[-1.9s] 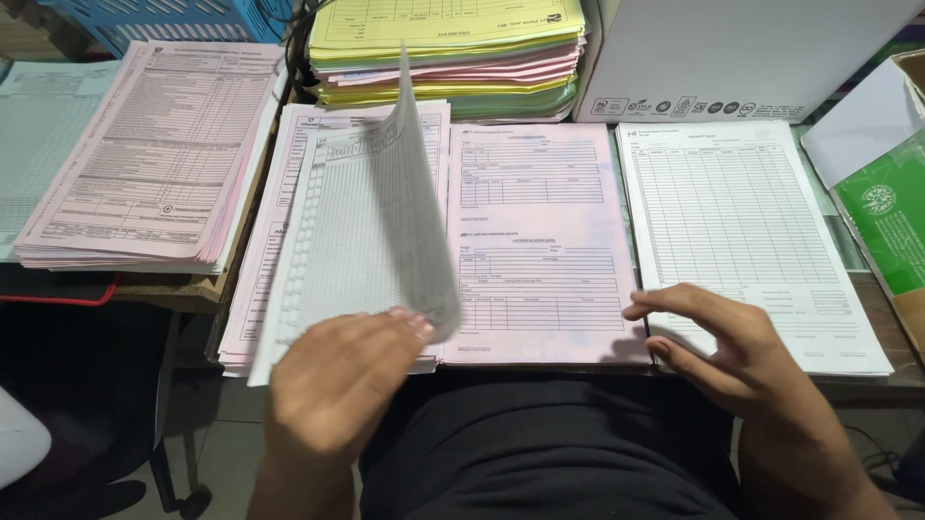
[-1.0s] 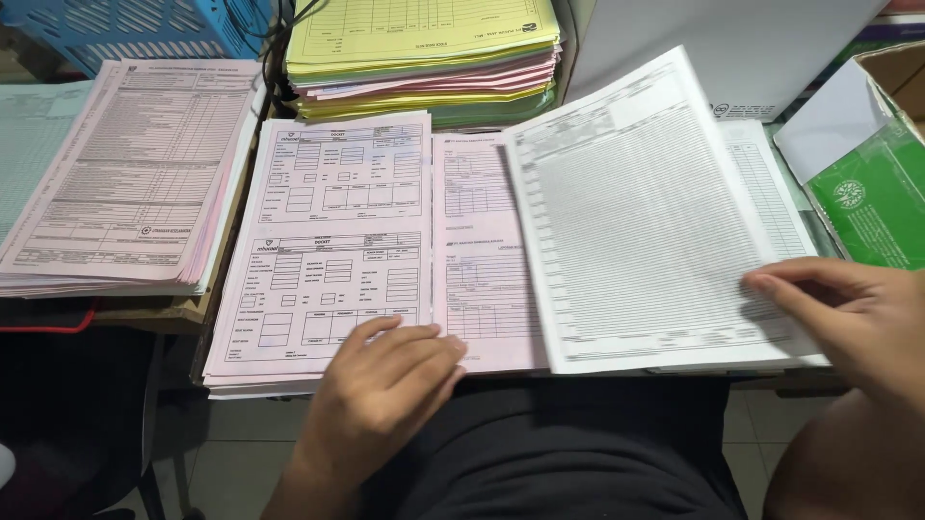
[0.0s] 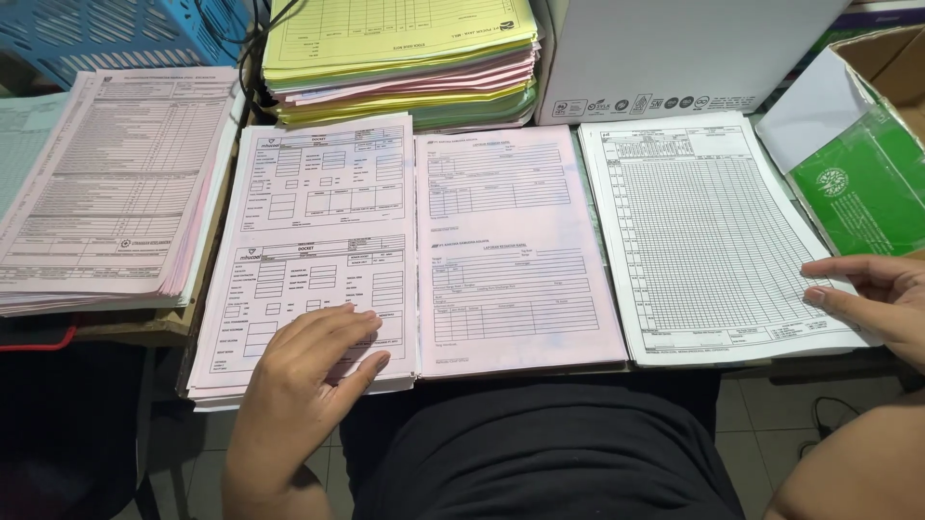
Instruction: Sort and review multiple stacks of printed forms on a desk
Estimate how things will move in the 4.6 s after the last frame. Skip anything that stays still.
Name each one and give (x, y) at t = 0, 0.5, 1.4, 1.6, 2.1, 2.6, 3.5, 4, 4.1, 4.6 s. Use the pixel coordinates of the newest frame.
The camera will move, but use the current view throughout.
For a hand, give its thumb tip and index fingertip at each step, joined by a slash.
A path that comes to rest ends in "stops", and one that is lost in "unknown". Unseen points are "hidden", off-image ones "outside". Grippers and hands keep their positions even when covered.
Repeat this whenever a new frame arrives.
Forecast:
left hand: (385, 360)/(379, 327) (385, 359)/(379, 328) (608, 374)/(592, 363) (656, 382)/(643, 344) (609, 324)/(616, 342) (578, 168)/(590, 160) (579, 178)/(583, 152) (583, 247)/(600, 206) (590, 243)/(602, 215) (587, 279)/(603, 266)
right hand: (807, 295)/(805, 269) (805, 282)/(812, 247) (752, 161)/(763, 139) (773, 149)/(767, 120) (783, 132)/(757, 154) (777, 134)/(765, 177) (781, 155)/(787, 176) (825, 216)/(826, 234) (812, 214)/(822, 231) (832, 261)/(842, 285)

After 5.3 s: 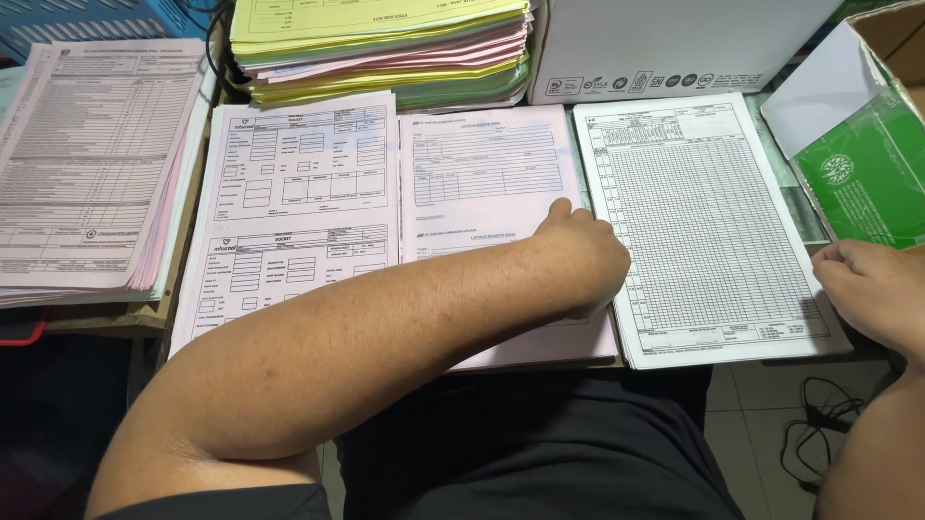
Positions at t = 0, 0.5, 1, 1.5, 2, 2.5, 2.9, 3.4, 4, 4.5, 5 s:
pink docket form with boxes: (293, 227) (293, 227) (293, 227) (293, 227) (281, 255) (294, 259) (438, 216) (507, 229) stops
left hand: (576, 300)/(596, 282) (590, 283)/(604, 277) (489, 309)/(495, 321) (324, 396)/(326, 350) (290, 386)/(304, 352) (259, 370)/(271, 345) (516, 380)/(530, 353) (569, 340)/(591, 321) (556, 374)/(548, 353) (550, 366)/(545, 320) (540, 370)/(533, 325)
right hand: (830, 263)/(812, 278) (733, 362)/(738, 301) (666, 378)/(664, 327) (780, 254)/(812, 271) (819, 245)/(802, 254) (833, 250)/(824, 259) (686, 286)/(687, 253) (663, 289)/(664, 248) (664, 287)/(665, 247) (664, 289)/(662, 250) (611, 288)/(603, 254)

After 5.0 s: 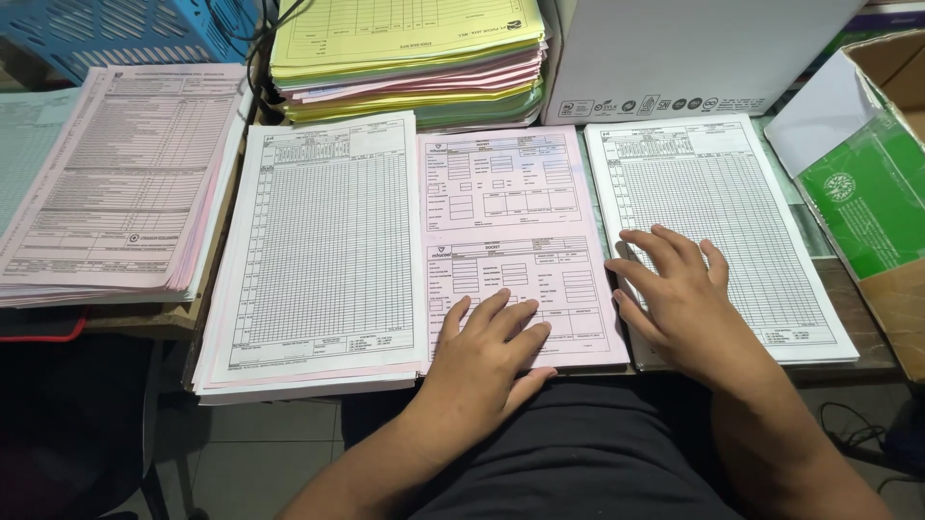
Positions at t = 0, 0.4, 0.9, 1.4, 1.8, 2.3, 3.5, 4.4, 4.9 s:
white grid form sheet: (321, 243) (321, 243) (321, 243) (318, 248) (324, 252) (332, 245) (331, 234) (467, 283) (662, 217)
left hand: (550, 374)/(543, 330) (550, 374)/(547, 333) (425, 397)/(429, 351) (345, 380)/(361, 335) (340, 378)/(348, 352) (342, 375)/(340, 358) (304, 324)/(269, 350) (538, 394)/(544, 392) (376, 387)/(366, 330)
right hand: (619, 298)/(610, 266) (617, 299)/(608, 267) (562, 372)/(543, 340) (550, 367)/(536, 347) (554, 369)/(537, 347) (553, 373)/(538, 349) (556, 379)/(536, 344) (598, 374)/(551, 343) (821, 270)/(794, 264)

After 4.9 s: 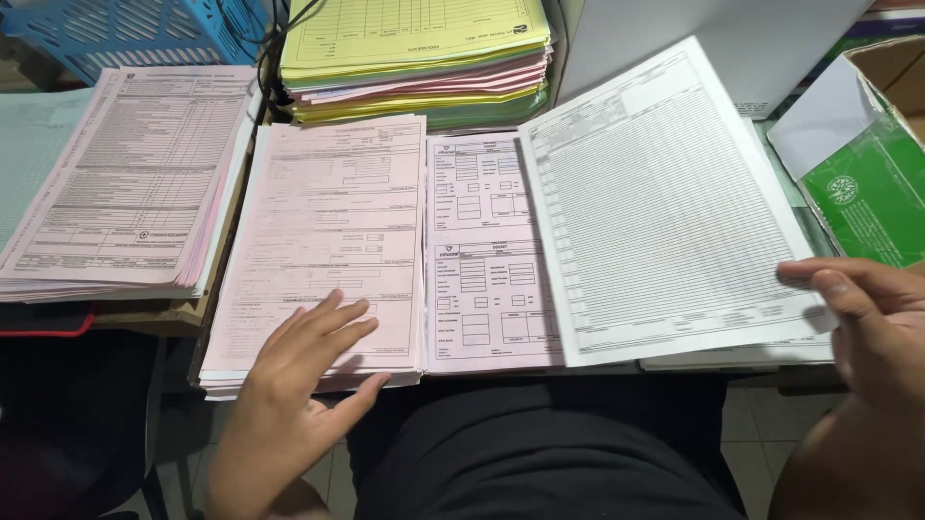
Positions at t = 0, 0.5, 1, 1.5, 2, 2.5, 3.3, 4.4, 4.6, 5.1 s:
white grid form sheet: (668, 217) (718, 231) (715, 236) stops
pink form with faded print: (327, 243) (327, 243) (331, 241) (335, 237) (505, 240) (519, 241) stops
left hand: (384, 382)/(375, 326) (357, 383)/(362, 346) (347, 372)/(360, 342) (325, 335)/(337, 313) (573, 360)/(586, 354) (573, 346)/(589, 339) (596, 373)/(578, 352) (351, 381)/(358, 341) (339, 359)/(354, 333) (344, 360)/(351, 342)
right hand: (824, 270)/(798, 264) (833, 294)/(834, 274) (823, 298)/(825, 281) (841, 300)/(878, 263) (688, 306)/(680, 275) (673, 303)/(666, 276) (674, 305)/(665, 275) (615, 357)/(601, 328) (583, 358)/(568, 340) (562, 361)/(551, 352)

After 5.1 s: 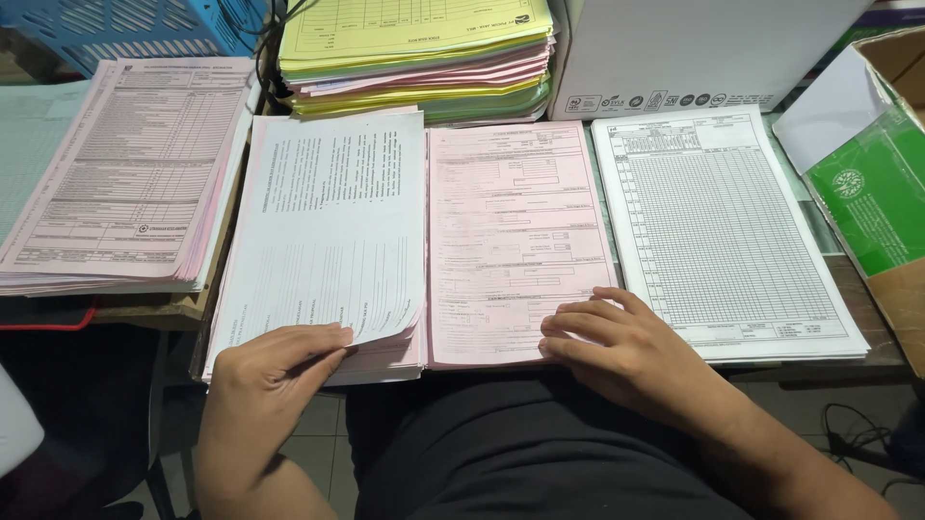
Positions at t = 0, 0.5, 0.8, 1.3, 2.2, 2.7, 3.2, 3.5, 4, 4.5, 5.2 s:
white sheet with sideways text: (330, 234) (327, 234) (328, 230) (343, 224) (647, 231) (718, 227) (711, 232) stops
pink form with dark print: hidden (322, 240) (322, 240) (322, 240) (322, 240) (322, 240) (322, 240) (322, 240) (322, 240) (322, 246) (379, 235)
left hand: (343, 355)/(349, 337) (325, 341)/(316, 317) (333, 337)/(356, 314) (372, 328)/(361, 309) (545, 358)/(565, 346) (556, 375)/(548, 347) (552, 371)/(548, 343) (549, 372)/(547, 346) (398, 398)/(441, 385) (339, 387)/(347, 356) (442, 346)/(447, 326)
right hand: (561, 356)/(550, 347) (554, 368)/(544, 352) (556, 369)/(544, 351) (554, 371)/(546, 351) (751, 288)/(737, 271) (831, 281)/(854, 230) (874, 244)/(871, 226) (794, 276)/(804, 223) (658, 310)/(663, 252) stops

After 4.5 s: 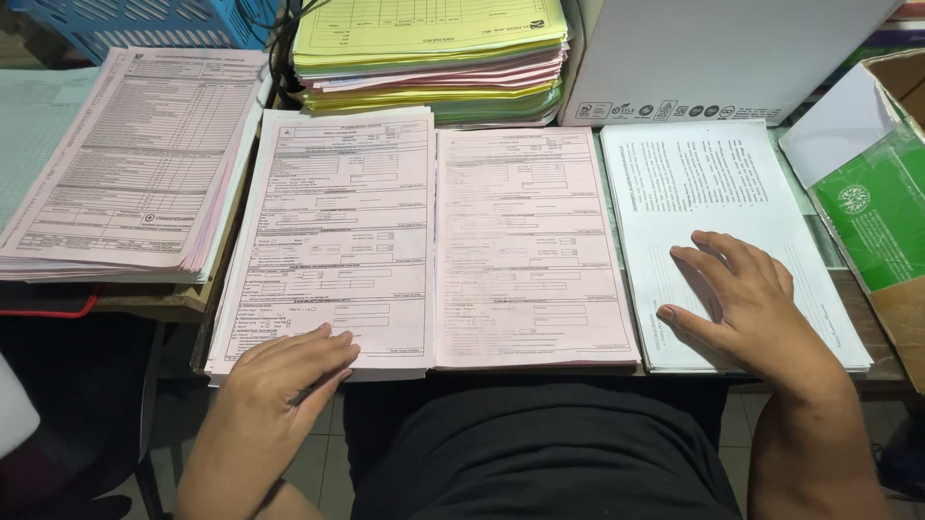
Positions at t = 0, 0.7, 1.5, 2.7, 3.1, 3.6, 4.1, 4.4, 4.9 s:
pink form with dark print: (335, 238) (398, 228) (542, 239) (535, 241) stops
left hand: (348, 381)/(357, 350) (458, 341)/(464, 320) (571, 342)/(587, 345) (561, 346)/(578, 347) (579, 367)/(561, 355) (541, 370)/(540, 332) (371, 376)/(383, 339) (358, 357)/(371, 332) (349, 333)/(357, 313)
right hand: (667, 315)/(674, 260) (667, 312)/(673, 255) (669, 313)/(676, 256) (669, 313)/(674, 256) (668, 313)/(674, 256) (671, 316)/(673, 273) (623, 357)/(612, 336) (628, 358)/(615, 334) (632, 363)/(613, 333)

